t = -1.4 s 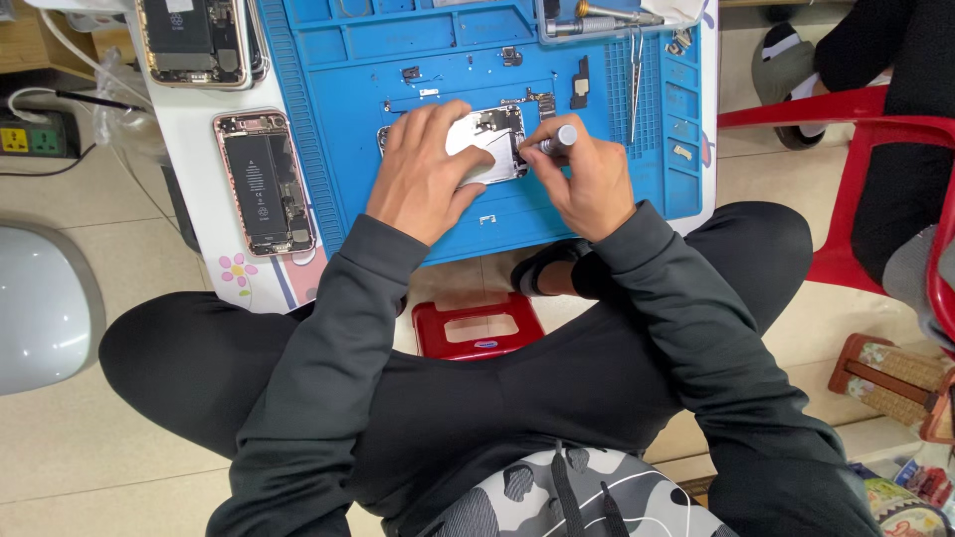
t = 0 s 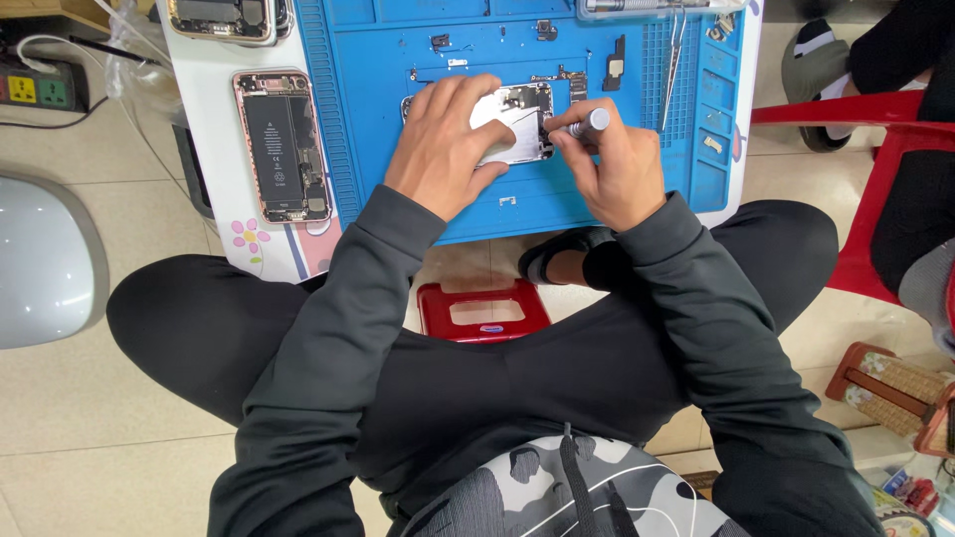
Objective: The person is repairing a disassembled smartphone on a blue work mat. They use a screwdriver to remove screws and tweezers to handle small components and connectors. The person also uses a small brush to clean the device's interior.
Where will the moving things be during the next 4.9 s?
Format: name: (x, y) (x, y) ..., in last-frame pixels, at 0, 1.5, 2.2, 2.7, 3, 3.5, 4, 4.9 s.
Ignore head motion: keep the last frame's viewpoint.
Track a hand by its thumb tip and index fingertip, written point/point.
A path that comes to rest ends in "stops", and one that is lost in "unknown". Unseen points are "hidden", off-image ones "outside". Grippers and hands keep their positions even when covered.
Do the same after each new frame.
grey precision screwdriver: (585, 125) (586, 130) (574, 132) (573, 135) (570, 138) (572, 140) (572, 141) (625, 85)
right hand: (558, 134)/(562, 121) (564, 141)/(580, 108) (562, 137)/(566, 121) (588, 117)/(582, 113) (585, 119)/(581, 116) (584, 132)/(580, 118) (590, 133)/(578, 112) (653, 77)/(637, 75)

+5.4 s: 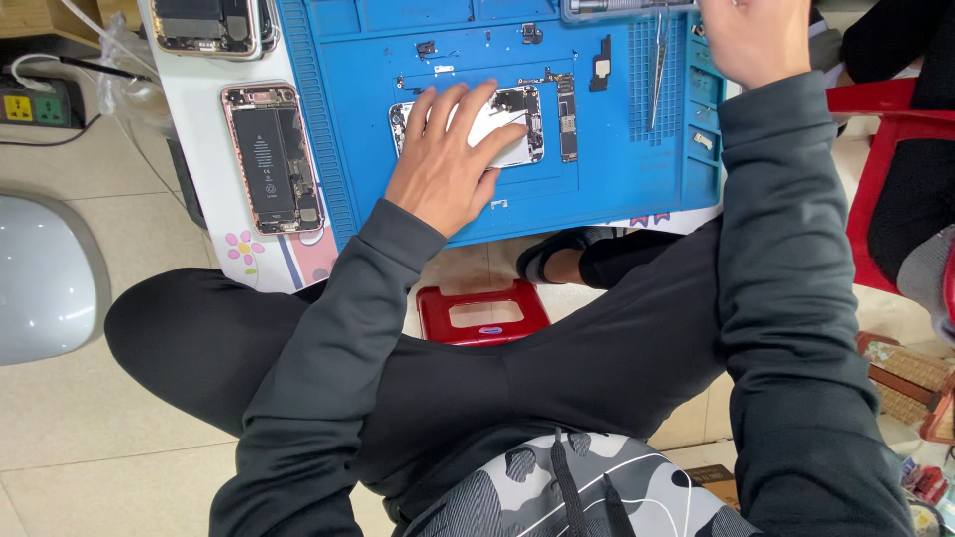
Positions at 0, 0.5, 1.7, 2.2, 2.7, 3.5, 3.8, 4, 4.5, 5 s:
metal tweezers: (657, 72) (657, 72) (601, 142) (580, 144) (577, 146) (587, 141) (590, 141) (592, 141) (591, 140) (600, 140)
left hand: (496, 164)/(517, 129) (498, 165)/(524, 132) (502, 169)/(533, 126) (501, 171)/(533, 128) (500, 171)/(531, 130) (500, 167)/(531, 131) (498, 167)/(531, 133) (500, 167)/(531, 133) (503, 162)/(527, 132) (525, 151)/(517, 155)

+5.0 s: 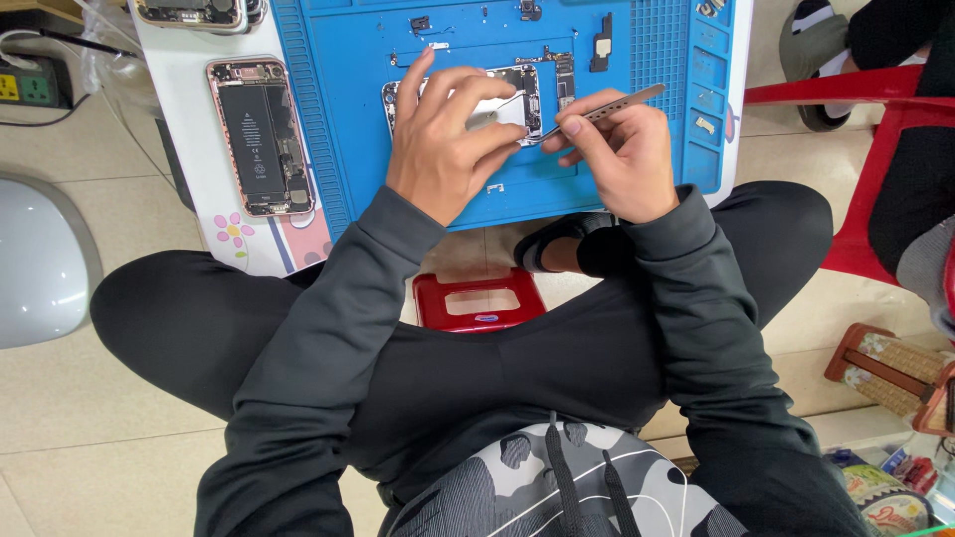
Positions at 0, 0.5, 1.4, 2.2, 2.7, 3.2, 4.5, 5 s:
metal tweezers: (600, 113) (606, 110) (563, 168) (478, 171) (443, 193) (447, 197) (562, 115) (533, 146)
left hand: (522, 131)/(514, 135) (526, 130)/(517, 133) (512, 125)/(514, 122) (422, 125)/(415, 97) (436, 146)/(439, 114) stops
right hand: (568, 119)/(555, 126) (568, 120)/(559, 117) (549, 139)/(542, 141) (478, 170)/(473, 161) (458, 193)/(451, 182) (457, 194)/(450, 183) (554, 109)/(559, 108) (531, 134)/(525, 144)

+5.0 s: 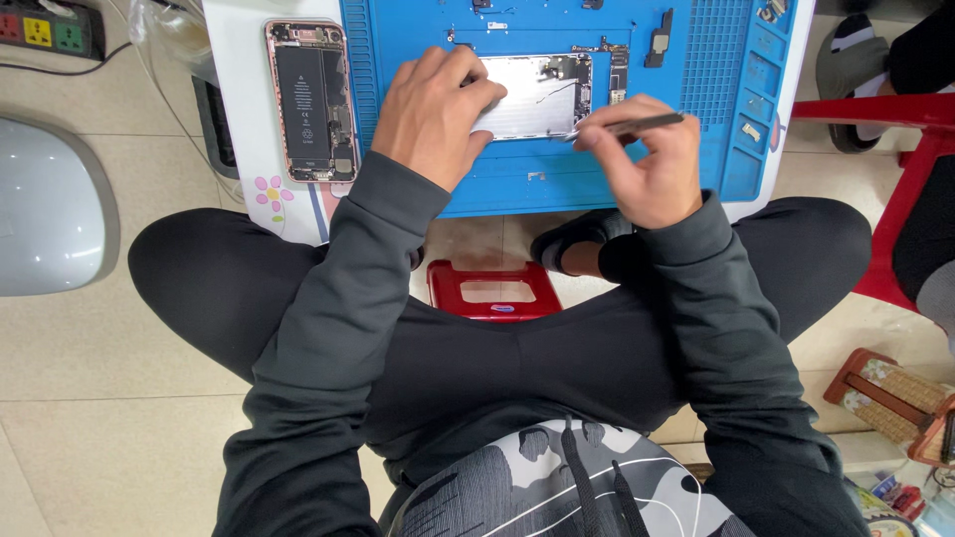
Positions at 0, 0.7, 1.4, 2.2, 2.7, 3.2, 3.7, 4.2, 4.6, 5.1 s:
grey precision screwdriver: hidden hidden hidden hidden hidden hidden (688, 95) (643, 102) (633, 99) (625, 104)
metal tweezers: (624, 127) (524, 185) (707, 57) (750, 48) (744, 41) stops
left hand: (480, 132)/(493, 97) (479, 123)/(493, 96) (476, 127)/(494, 97) (515, 130)/(505, 112) (555, 153)/(547, 107) (561, 150)/(555, 89) (561, 153)/(558, 97) (568, 170)/(561, 108) (566, 164)/(560, 110) (563, 158)/(559, 110)
right hand: (585, 123)/(577, 133) (504, 183)/(501, 181) (688, 83)/(700, 39) (732, 51)/(748, 21) outside unknown

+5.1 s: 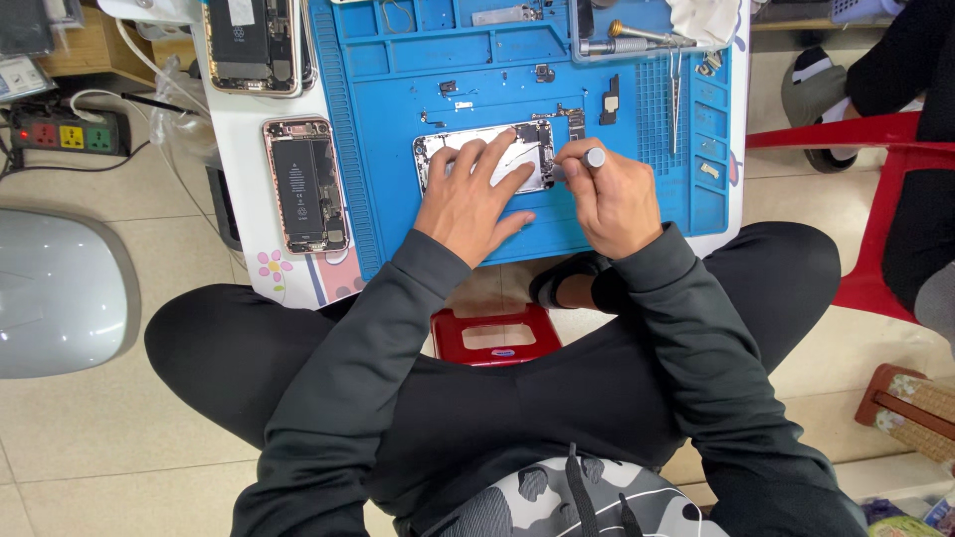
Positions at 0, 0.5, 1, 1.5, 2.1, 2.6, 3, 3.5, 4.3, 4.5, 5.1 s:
grey precision screwdriver: (579, 163) (581, 162) (572, 169) (562, 173) (566, 177) (560, 178) (555, 179) (548, 180) (545, 175) (549, 176) (556, 176)
left hand: (534, 212)/(526, 171) (521, 201)/(526, 171) (521, 201)/(527, 171) (513, 191)/(525, 171) (505, 192)/(526, 171) (490, 200)/(500, 177) (426, 209)/(416, 190) (425, 208)/(424, 176) (425, 209)/(406, 147) (424, 210)/(408, 148) (443, 209)/(416, 132)
right hand: (573, 158)/(560, 167) (574, 157)/(561, 164) (558, 165)/(555, 169) (551, 169)/(553, 160) (557, 164)/(559, 170) (550, 151)/(550, 136) (559, 156)/(562, 148) (564, 166)/(549, 159) (565, 162)/(556, 158) (568, 163)/(553, 154) (570, 161)/(558, 134)

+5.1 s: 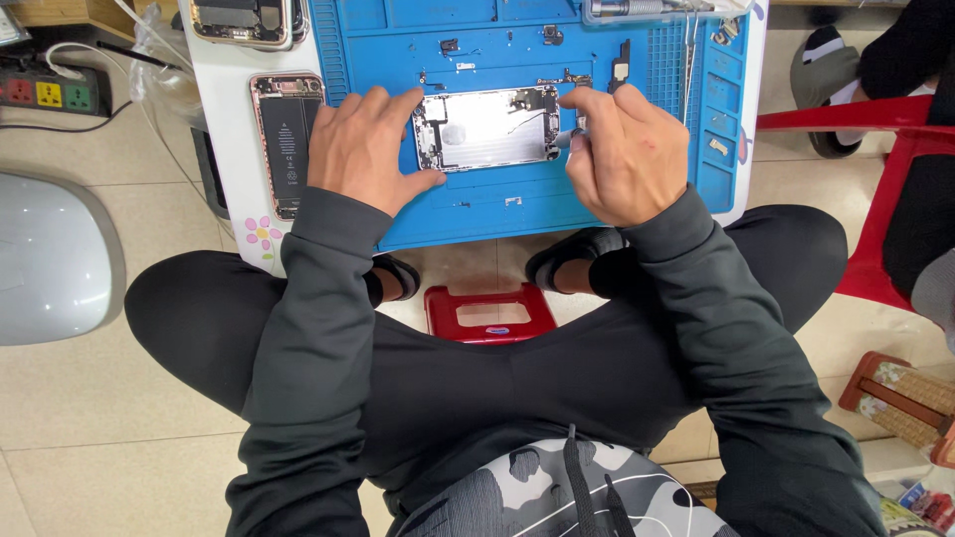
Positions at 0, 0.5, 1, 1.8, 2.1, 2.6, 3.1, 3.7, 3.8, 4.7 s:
grey precision screwdriver: (570, 139) (572, 140) (570, 139) (593, 134) (644, 81) outside outside outside outside hidden
metal tweezers: (689, 67) (689, 67) (689, 67) (689, 67) (689, 67) (689, 67) (690, 82) (634, 140) (620, 164) (588, 152)
left hand: (443, 179)/(417, 95) (442, 178)/(417, 94) (442, 179)/(417, 96) (440, 180)/(417, 97) (474, 150)/(445, 115) (553, 206)/(544, 160) (554, 206)/(542, 154) (551, 200)/(543, 155) stops
right hand: (579, 131)/(569, 100) (582, 134)/(572, 108) (581, 131)/(573, 111) (581, 119)/(590, 95) (630, 74)/(653, 62) outside (691, 4)/outside (650, 125)/(658, 98) (616, 143)/(641, 112) (565, 148)/(567, 146)

